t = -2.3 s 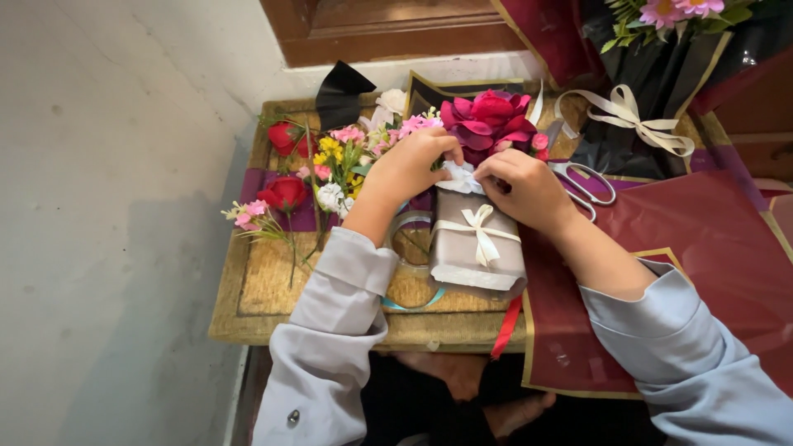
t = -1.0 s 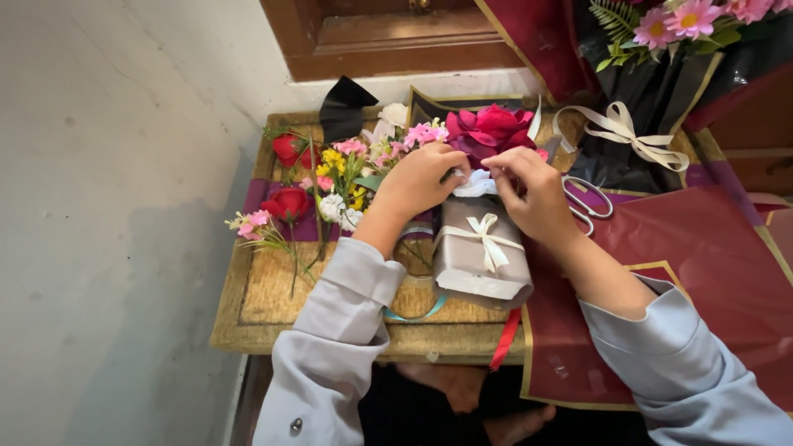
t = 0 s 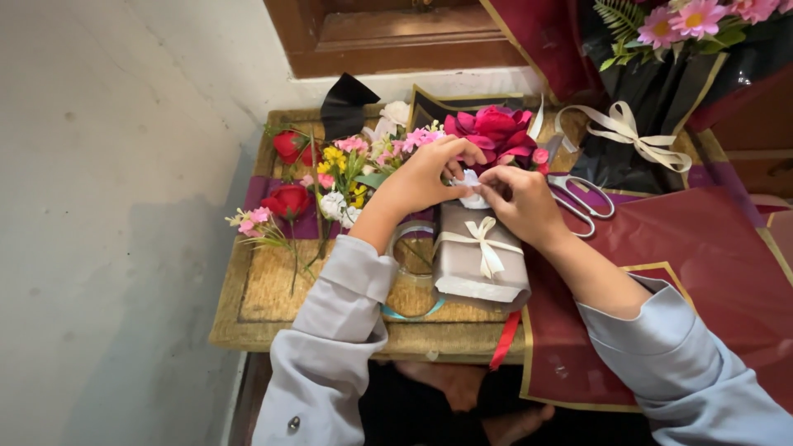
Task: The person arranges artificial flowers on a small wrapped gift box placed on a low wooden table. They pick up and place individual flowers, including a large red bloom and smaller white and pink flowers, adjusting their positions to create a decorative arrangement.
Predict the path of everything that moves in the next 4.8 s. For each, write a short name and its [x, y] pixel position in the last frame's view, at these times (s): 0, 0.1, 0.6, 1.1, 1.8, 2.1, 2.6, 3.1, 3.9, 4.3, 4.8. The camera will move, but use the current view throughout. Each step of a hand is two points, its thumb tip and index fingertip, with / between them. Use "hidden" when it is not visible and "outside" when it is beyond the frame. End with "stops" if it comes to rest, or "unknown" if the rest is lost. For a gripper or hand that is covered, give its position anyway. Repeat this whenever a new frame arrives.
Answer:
left hand: [469, 196]/[482, 160] [464, 193]/[477, 164] [465, 189]/[477, 154] [459, 190]/[469, 170] [461, 187]/[473, 171] [456, 188]/[466, 174] [458, 189]/[470, 168] [461, 185]/[460, 178] [456, 188]/[459, 179] [458, 191]/[458, 182] [452, 187]/[455, 176]
right hand: [480, 189]/[477, 183] [480, 188]/[477, 183] [480, 191]/[475, 174] [478, 189]/[472, 180] [479, 190]/[474, 180] [478, 193]/[466, 179] [480, 199]/[477, 189] [480, 195]/[484, 194] [478, 192]/[474, 183] [478, 194]/[484, 193] [476, 197]/[477, 199]

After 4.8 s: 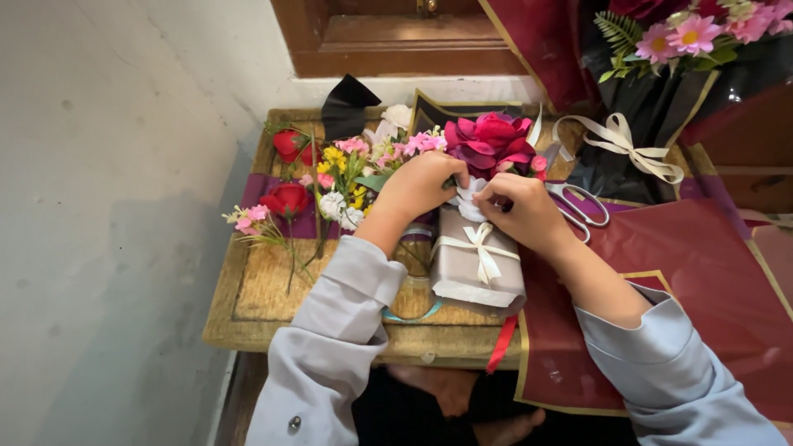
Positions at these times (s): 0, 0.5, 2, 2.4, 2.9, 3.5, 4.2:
left hand: [455, 192]/[458, 181] [457, 189]/[462, 182] [470, 190]/[468, 184] [474, 190]/[471, 182] [473, 192]/[474, 186] [471, 196]/[466, 193] [463, 187]/[462, 186]
right hand: [480, 202]/[481, 205] [478, 202]/[477, 196] [487, 195]/[482, 179] [487, 195]/[484, 181] [490, 197]/[486, 191] [487, 203]/[485, 195] [489, 201]/[481, 188]

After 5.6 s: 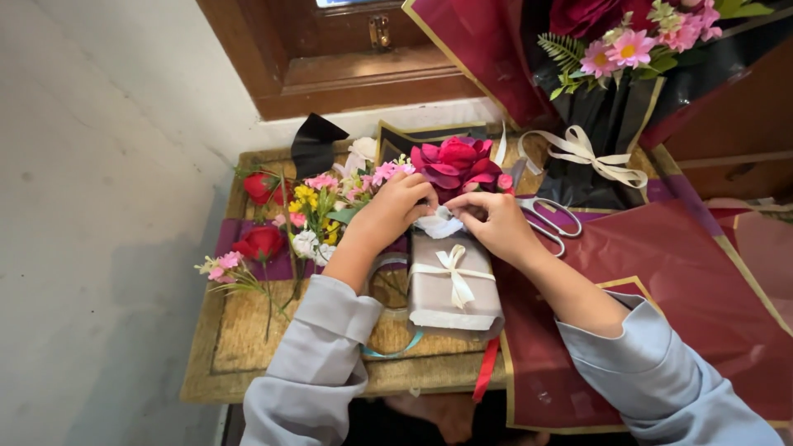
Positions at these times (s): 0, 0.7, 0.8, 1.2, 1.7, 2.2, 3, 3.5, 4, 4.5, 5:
small white artificial flower: [439, 223] [444, 235] [446, 235] [439, 236] [432, 223] [429, 223] [426, 217] stops
gray wrapped box with cream bow: [454, 280] [464, 292] [465, 293] [463, 291] [441, 277] [438, 277] [437, 277] [439, 275] [440, 275] [440, 270] [441, 277]
left hand: [436, 215]/[431, 207] [444, 227]/[444, 220] [445, 228]/[445, 219] [443, 229]/[440, 218] [432, 214]/[424, 204] [438, 228]/[430, 219] [426, 223]/[424, 208] [424, 225]/[417, 216] [419, 225]/[421, 207] [420, 220]/[420, 212] [420, 231]/[420, 203]
right hand: [461, 217]/[446, 207] [457, 225]/[450, 218] [459, 224]/[448, 215] [449, 235]/[445, 223] [450, 230]/[444, 213] [449, 227]/[447, 218] [451, 223]/[451, 215] [453, 227]/[453, 218] [452, 231]/[448, 213] [452, 219]/[453, 214] [444, 219]/[441, 203]

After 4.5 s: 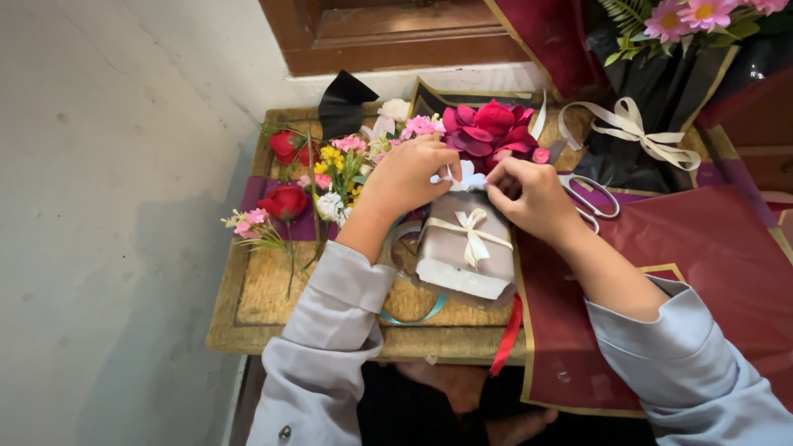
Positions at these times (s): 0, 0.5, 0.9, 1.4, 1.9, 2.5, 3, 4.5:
left hand: [451, 189]/[451, 180] [450, 200]/[453, 170] [450, 199]/[438, 190] [455, 199]/[456, 172] [466, 198]/[463, 185] [472, 180]/[464, 175] [470, 190]/[461, 181] [465, 195]/[443, 184]
right hand: [484, 190]/[485, 185] [476, 189]/[475, 172] [485, 187]/[490, 185] [483, 197]/[478, 180] [490, 201]/[488, 173] [486, 190]/[488, 184] [483, 189]/[480, 178] [477, 197]/[488, 196]

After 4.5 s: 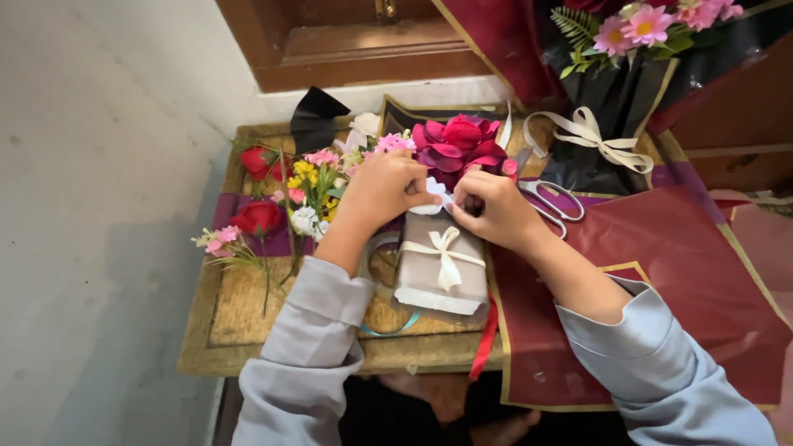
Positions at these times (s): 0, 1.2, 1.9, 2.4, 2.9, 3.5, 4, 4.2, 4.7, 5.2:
small white artificial flower: [431, 198] [437, 199] [444, 194] [456, 197] [452, 204] [447, 205] [447, 204] [452, 198] stops
gray wrapped box with cream bow: [442, 260] [440, 262] [452, 260] [462, 261] [460, 262] [457, 265] [458, 262] [451, 258] stops
left hand: [437, 205]/[416, 196] [434, 210]/[434, 205] [425, 200]/[421, 185] [446, 195]/[447, 179] [450, 197]/[455, 187] [447, 205]/[447, 194] [445, 197]/[441, 194] [447, 188]/[441, 192] [443, 190]/[443, 179] [445, 185]/[449, 177]
right hand: [450, 207]/[459, 206] [459, 212]/[454, 199] [461, 186]/[450, 181] [471, 190]/[457, 172] [461, 191]/[452, 179] [457, 200]/[459, 194] [460, 198]/[457, 194] [465, 196]/[468, 202] [473, 187]/[464, 181] [468, 193]/[465, 184]

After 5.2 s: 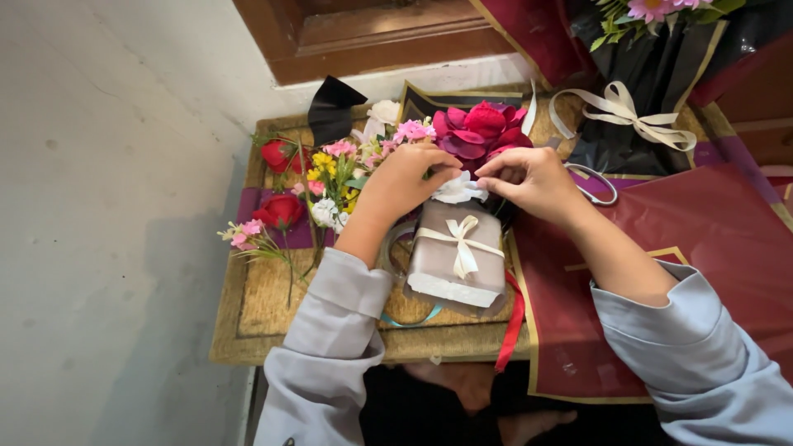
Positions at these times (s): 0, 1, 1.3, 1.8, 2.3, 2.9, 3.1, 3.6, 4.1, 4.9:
left hand: [455, 176]/[459, 168] [456, 190]/[450, 189] [448, 179]/[451, 173] [430, 183]/[430, 173] [440, 180]/[438, 170] [440, 180]/[435, 170] [440, 180]/[433, 172] [444, 187]/[444, 176] [435, 189]/[436, 180] [428, 181]/[428, 175]
right hand: [480, 184]/[477, 174] [474, 195]/[480, 193] [504, 168]/[491, 162] [484, 192]/[472, 180] [492, 171]/[484, 164] [463, 193]/[458, 174] [462, 196]/[458, 179] [473, 180]/[462, 169] [479, 198]/[475, 183] [484, 189]/[484, 184]

